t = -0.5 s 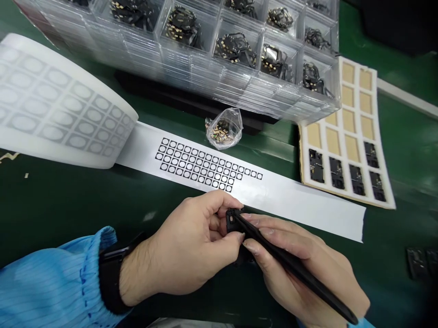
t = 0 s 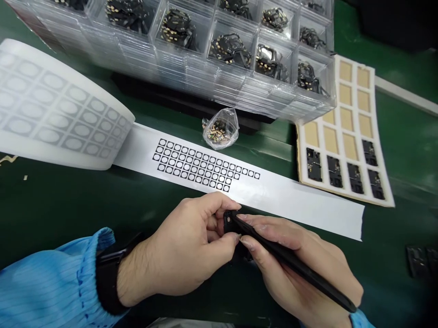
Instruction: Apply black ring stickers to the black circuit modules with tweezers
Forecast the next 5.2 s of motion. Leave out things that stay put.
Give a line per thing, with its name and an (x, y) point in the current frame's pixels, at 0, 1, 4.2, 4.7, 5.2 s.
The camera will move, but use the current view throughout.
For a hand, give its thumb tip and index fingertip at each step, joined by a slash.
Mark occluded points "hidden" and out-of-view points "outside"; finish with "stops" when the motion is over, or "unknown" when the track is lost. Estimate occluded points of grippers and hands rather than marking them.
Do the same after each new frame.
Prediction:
black tweezers: (294, 262) (298, 266) (361, 223) (338, 207) (330, 216)
black circuit module: (231, 222) (232, 223) (274, 260) (252, 249) (243, 242)
left hand: (245, 239)/(245, 225) (244, 237)/(245, 223) (191, 286)/(203, 265) (244, 251)/(251, 228) (215, 128)/(206, 122)
right hand: (246, 242)/(256, 235) (249, 241)/(262, 237) (332, 211)/(321, 203) (318, 205)/(319, 193) (313, 210)/(318, 207)

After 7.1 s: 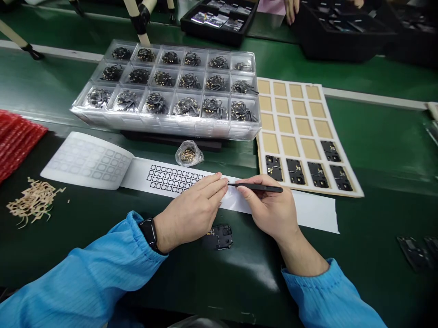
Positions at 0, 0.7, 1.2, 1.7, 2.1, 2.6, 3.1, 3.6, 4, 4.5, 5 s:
black tweezers: (257, 187) (256, 186) (257, 185) (265, 187) (278, 199) (257, 207) stops
black circuit module: (219, 237) (219, 237) (219, 237) (219, 237) (220, 238) (218, 219) stops
black ring sticker: hidden hidden hidden (228, 182) (236, 196) (222, 212) stops
left hand: (218, 201)/(231, 188) (219, 203)/(232, 191) (219, 202)/(232, 191) (219, 202)/(231, 190) (222, 244)/(216, 225) (218, 225)/(215, 216) (218, 223)/(215, 217) stops
right hand: (241, 187)/(240, 185) (242, 186)/(240, 184) (242, 185)/(242, 183) (248, 188)/(250, 183) (255, 196)/(258, 193) (240, 209)/(244, 206) stops

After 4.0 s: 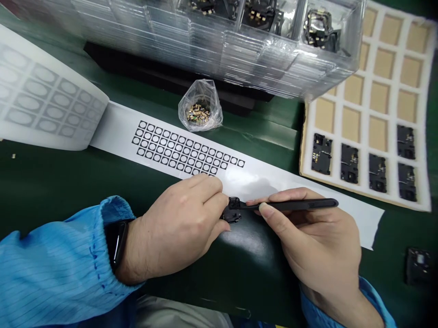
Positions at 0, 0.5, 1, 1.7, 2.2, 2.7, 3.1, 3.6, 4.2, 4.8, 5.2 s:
black tweezers: (291, 205) (290, 205) (290, 206) (296, 230) (287, 253) (284, 258) (292, 252) (293, 254) (283, 265) (285, 254) (288, 250)
black circuit module: (231, 210) (231, 210) (230, 210) (233, 211) (234, 214) (237, 218) stops
left hand: (227, 216)/(224, 208) (225, 213)/(224, 206) (225, 213)/(225, 206) (225, 215)/(224, 208) (226, 215)/(226, 207) (228, 216)/(225, 212) (226, 214)/(225, 212) (228, 214)/(226, 209) (219, 212)/(223, 216) stops
right hand: (260, 204)/(265, 202) (260, 203)/(265, 202) (261, 204)/(266, 203) (257, 218)/(264, 214) (252, 228)/(253, 227) (249, 229)/(250, 226) (256, 231)/(262, 226) (256, 233)/(260, 227) (255, 235)/(251, 229) (255, 225)/(251, 229) (256, 230)/(253, 229)

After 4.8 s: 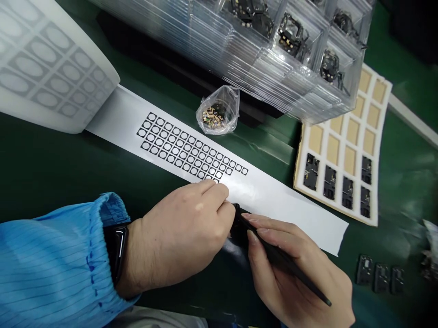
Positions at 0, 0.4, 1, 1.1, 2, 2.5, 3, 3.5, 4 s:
black tweezers: (286, 261) (288, 258) (287, 262) (285, 260) (286, 257) (285, 252) (282, 249) (287, 231) (286, 229)
black circuit module: (238, 226) (238, 226) (238, 227) (238, 227) (238, 225) (237, 224) (236, 223) (233, 217) (234, 217)
left hand: (217, 216)/(223, 223) (218, 216)/(223, 222) (217, 218)/(224, 221) (218, 218)/(225, 221) (217, 218)/(224, 222) (222, 217)/(226, 218) (225, 219)/(227, 216) (226, 219)/(227, 215) (224, 220)/(225, 218)
right hand: (256, 233)/(255, 236) (255, 237)/(257, 237) (251, 239)/(257, 235) (251, 238)/(256, 234) (251, 236)/(257, 233) (250, 235)/(256, 231) (250, 234)/(256, 231) (256, 223)/(267, 220) (253, 223)/(263, 218)

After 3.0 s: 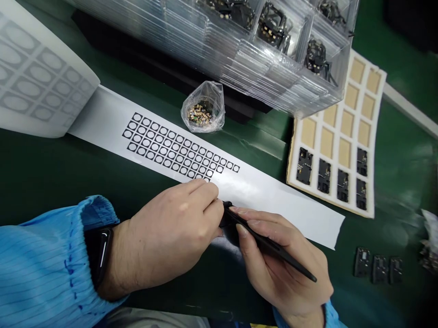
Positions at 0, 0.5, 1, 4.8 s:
black tweezers: (272, 246) (278, 227) (277, 225) hidden
right hand: (242, 232)/(246, 228) (248, 220)/(257, 217) (246, 220)/(254, 215) unknown

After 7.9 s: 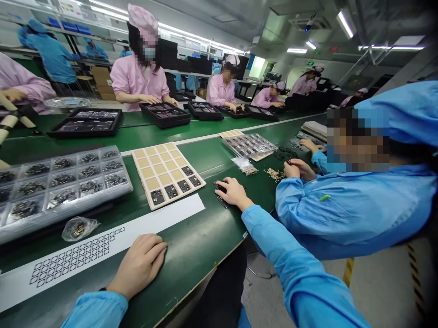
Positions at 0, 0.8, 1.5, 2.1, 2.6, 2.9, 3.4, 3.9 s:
black circuit module with silver square: (223, 200) (200, 225) (75, 297) outside outside stops
black circuit module with silver square: hidden (215, 249) (109, 319) outside hidden hidden hidden hidden
black circuit module with silver square: hidden (222, 231) (122, 278) (107, 289) (126, 280) (124, 282) (121, 285) (121, 287)
black circuit module with silver square: hidden (239, 188) (201, 240) (153, 258) (133, 270) (137, 272) (135, 272) (125, 271)
left hand: (162, 250)/(168, 246) (221, 263)/(227, 241) (109, 326)/(126, 288) outside/(99, 312) (92, 305)/(102, 300) (88, 291)/(104, 278) (78, 281)/(92, 268) (87, 298)/(91, 282)
right hand: (218, 191)/(219, 184) (231, 190)/(233, 184) (210, 243)/(197, 240) (155, 253)/(140, 257) (140, 264)/(126, 261) (137, 281)/(129, 264) (137, 276)/(131, 261) (129, 267)/(121, 254)

